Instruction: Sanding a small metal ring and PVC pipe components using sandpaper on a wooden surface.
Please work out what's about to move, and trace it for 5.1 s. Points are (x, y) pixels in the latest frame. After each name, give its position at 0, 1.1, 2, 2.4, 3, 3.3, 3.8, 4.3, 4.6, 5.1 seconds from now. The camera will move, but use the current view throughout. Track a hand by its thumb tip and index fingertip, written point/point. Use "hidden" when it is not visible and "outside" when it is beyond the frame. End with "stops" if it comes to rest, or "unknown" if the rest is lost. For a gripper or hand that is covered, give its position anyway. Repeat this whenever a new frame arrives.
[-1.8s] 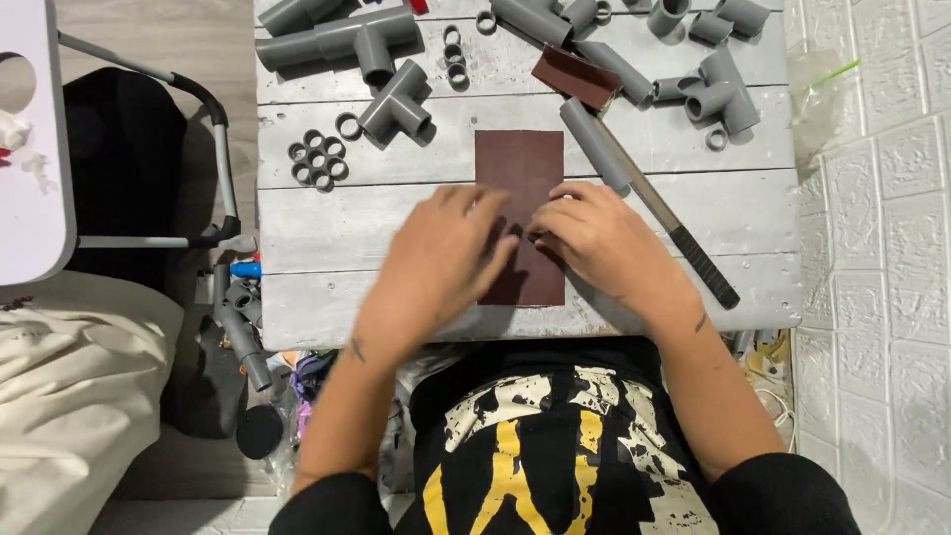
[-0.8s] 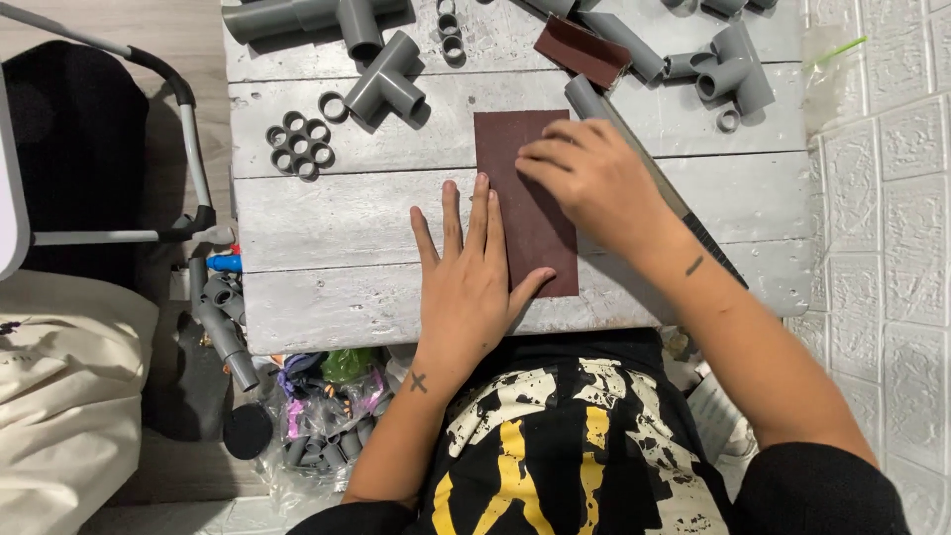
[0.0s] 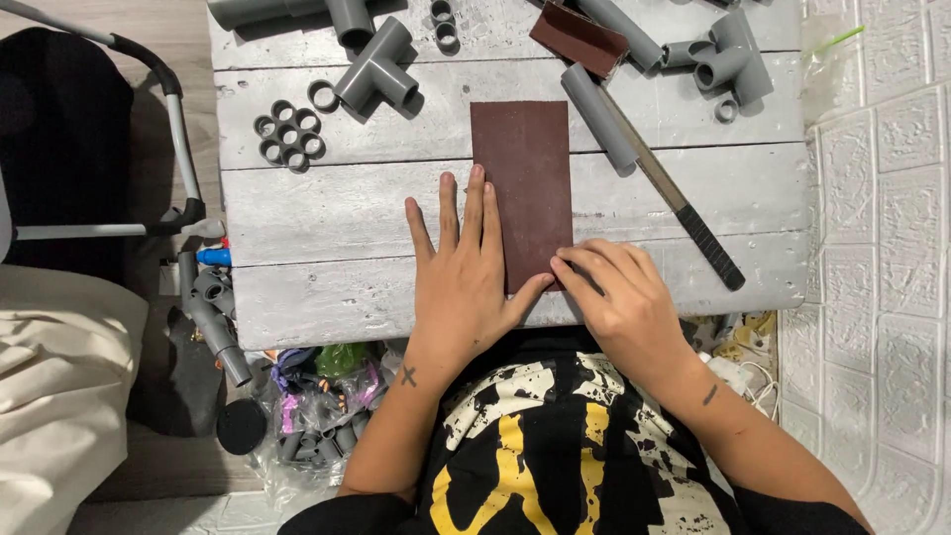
flat brown sandpaper sheet: (523, 196) (523, 196) (484, 192) (478, 200) (495, 217) (493, 220) (493, 220) (507, 219) (525, 225) (527, 226)
left hand: (553, 277)/(487, 191) (554, 276)/(485, 188) (396, 252)/(417, 195) (537, 232)/(519, 203) (546, 244)/(525, 202) (542, 246)/(521, 204) (543, 248)/(522, 204) (544, 265)/(485, 197) (550, 291)/(509, 196) (549, 293)/(512, 198)
right hand: (564, 276)/(554, 253) (565, 278)/(553, 248) (604, 232)/(592, 213) (598, 245)/(590, 236) (580, 224)/(562, 224) (580, 167)/(571, 167) (567, 151)/(556, 157) (578, 280)/(574, 261) (589, 290)/(574, 277) (531, 138)/(524, 139)

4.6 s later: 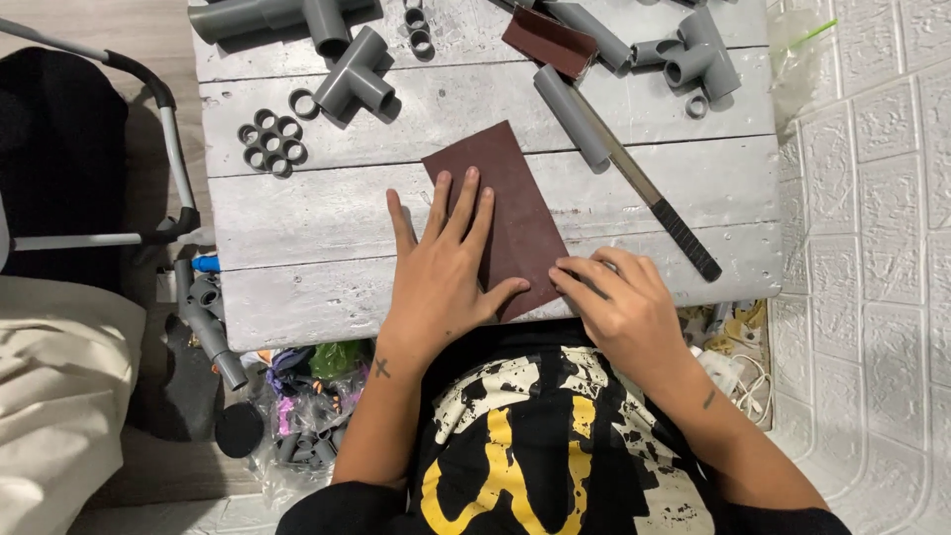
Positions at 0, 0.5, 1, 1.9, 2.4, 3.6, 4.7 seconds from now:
left hand: (530, 286)/(486, 195) (529, 288)/(489, 196) (527, 288)/(489, 191) (526, 287)/(481, 184) (530, 287)/(479, 181) (534, 292)/(446, 175) (529, 283)/(441, 172)
right hand: (568, 284)/(552, 272) (506, 138)/(499, 138) (582, 297)/(556, 275) (564, 300)/(543, 280) (524, 187)/(502, 177) (541, 282)/(524, 257) (522, 216)/(506, 202)

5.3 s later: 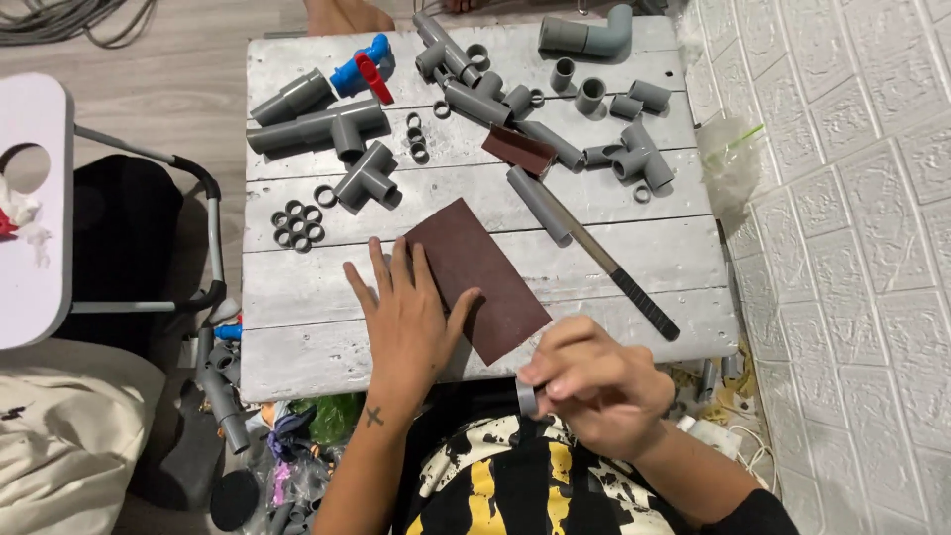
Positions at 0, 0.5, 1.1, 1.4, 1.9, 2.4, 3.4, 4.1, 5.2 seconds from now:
small gray ring: (526, 397) (547, 236) (479, 142) (466, 144) (468, 146) (467, 142) (481, 142) (475, 131) (470, 138)
flat brown sandpaper sheet: (475, 279) (481, 273) (460, 175) (480, 188) (482, 182) (479, 170) (498, 203) (488, 182) (485, 158)
left hand: (479, 292)/(415, 248) (442, 238)/(430, 219) (439, 131)/(449, 147) (438, 155)/(453, 164) (459, 182)/(460, 174) (458, 181)/(470, 162) (466, 194)/(476, 184) (459, 187)/(475, 175) (466, 180)/(494, 154)
right hand: (529, 402)/(547, 397) (542, 240)/(536, 228) (478, 146)/(474, 134) (471, 150)/(456, 151) (468, 156)/(462, 137) (463, 155)/(467, 126) (481, 139)/(474, 139) (474, 138)/(488, 109) (476, 144)/(467, 145)

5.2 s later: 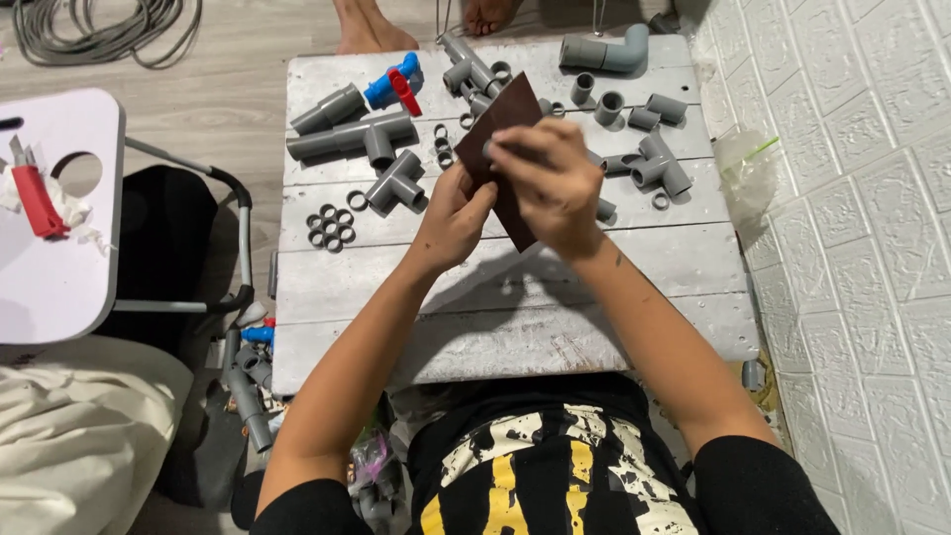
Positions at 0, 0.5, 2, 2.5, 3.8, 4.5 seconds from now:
small gray ring: (492, 149) (599, 191) (485, 238) stops
flat brown sandpaper sheet: (505, 160) (498, 297) (504, 271) stops
left hand: (489, 189)/(514, 164) (479, 250)/(442, 158) (348, 267)/(422, 211) (263, 294)/(342, 222) (322, 312)/(365, 244) (340, 312)/(373, 242)
right hand: (498, 153)/(489, 152) (595, 197)/(602, 185) (355, 482)/(297, 423) (418, 290)/(392, 265) (436, 276)/(428, 261) (423, 286)/(425, 267)

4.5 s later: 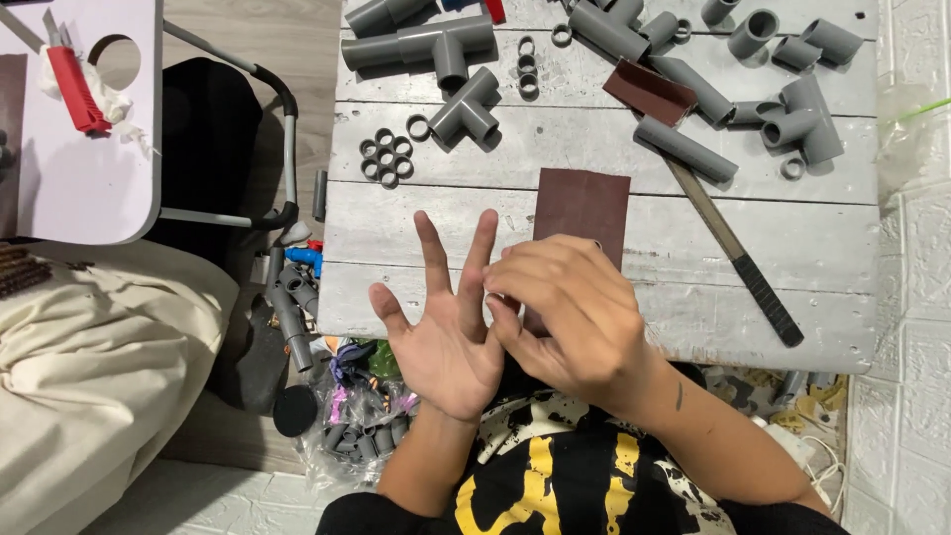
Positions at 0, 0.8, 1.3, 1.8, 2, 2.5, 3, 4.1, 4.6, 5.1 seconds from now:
small gray ring: (596, 245) (596, 245) (580, 241) (594, 234) (599, 232) (580, 261) hidden (541, 58) (551, 51) (549, 52)
small folded brown sandpaper: (649, 92) (649, 92) (649, 92) (649, 92) (649, 92) (649, 92) (649, 92) (608, 33) (574, 62) (559, 42)
left hand: (376, 292)/(419, 214) (361, 342)/(394, 251) (527, 285)/(525, 273) (543, 281)/(540, 209) (550, 281)/(537, 211) (547, 281)/(534, 211) (573, 173)/(586, 126) (548, 66)/(543, 24) stops
right hand: (483, 299)/(489, 283) (492, 303)/(501, 300) (587, 253)/(585, 233) (567, 257)/(553, 246) (600, 241)/(596, 212) (582, 272)/(577, 240) (585, 166)/(585, 98) (626, 35)/(626, 23) (557, 84)/(571, 6) (565, 90)/(559, 3)

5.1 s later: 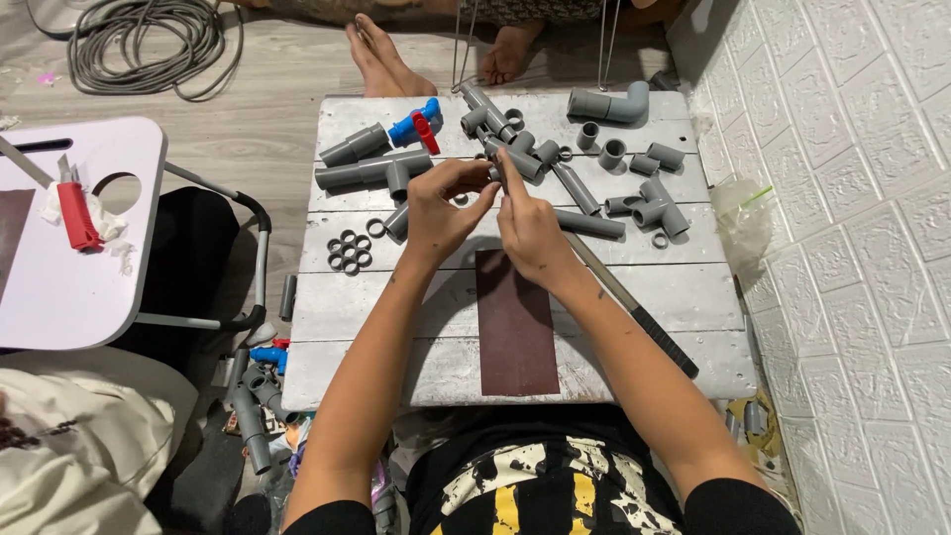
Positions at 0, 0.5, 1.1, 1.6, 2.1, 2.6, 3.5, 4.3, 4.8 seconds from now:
small gray ring: (495, 172) (499, 176) (491, 169) (510, 181) (522, 181) (533, 254) (511, 301) hidden hidden
small folded brown sandpaper: (501, 168) (500, 166) (547, 152) (560, 159) (572, 166) stops
left hand: (497, 181)/(491, 161) (501, 187)/(496, 168) (494, 181)/(490, 161) (509, 194)/(505, 162) (517, 199)/(513, 172) (489, 176)/(485, 177) (503, 302)/(483, 239) (524, 344)/(489, 282) (530, 346)/(490, 283)
right hand: (509, 199)/(499, 147) (514, 213)/(503, 154) (551, 188)/(546, 140) (513, 190)/(505, 161) (528, 181)/(521, 172) (540, 270)/(540, 261) (580, 254)/(569, 221) (537, 338)/(526, 328) (521, 293)/(514, 289)

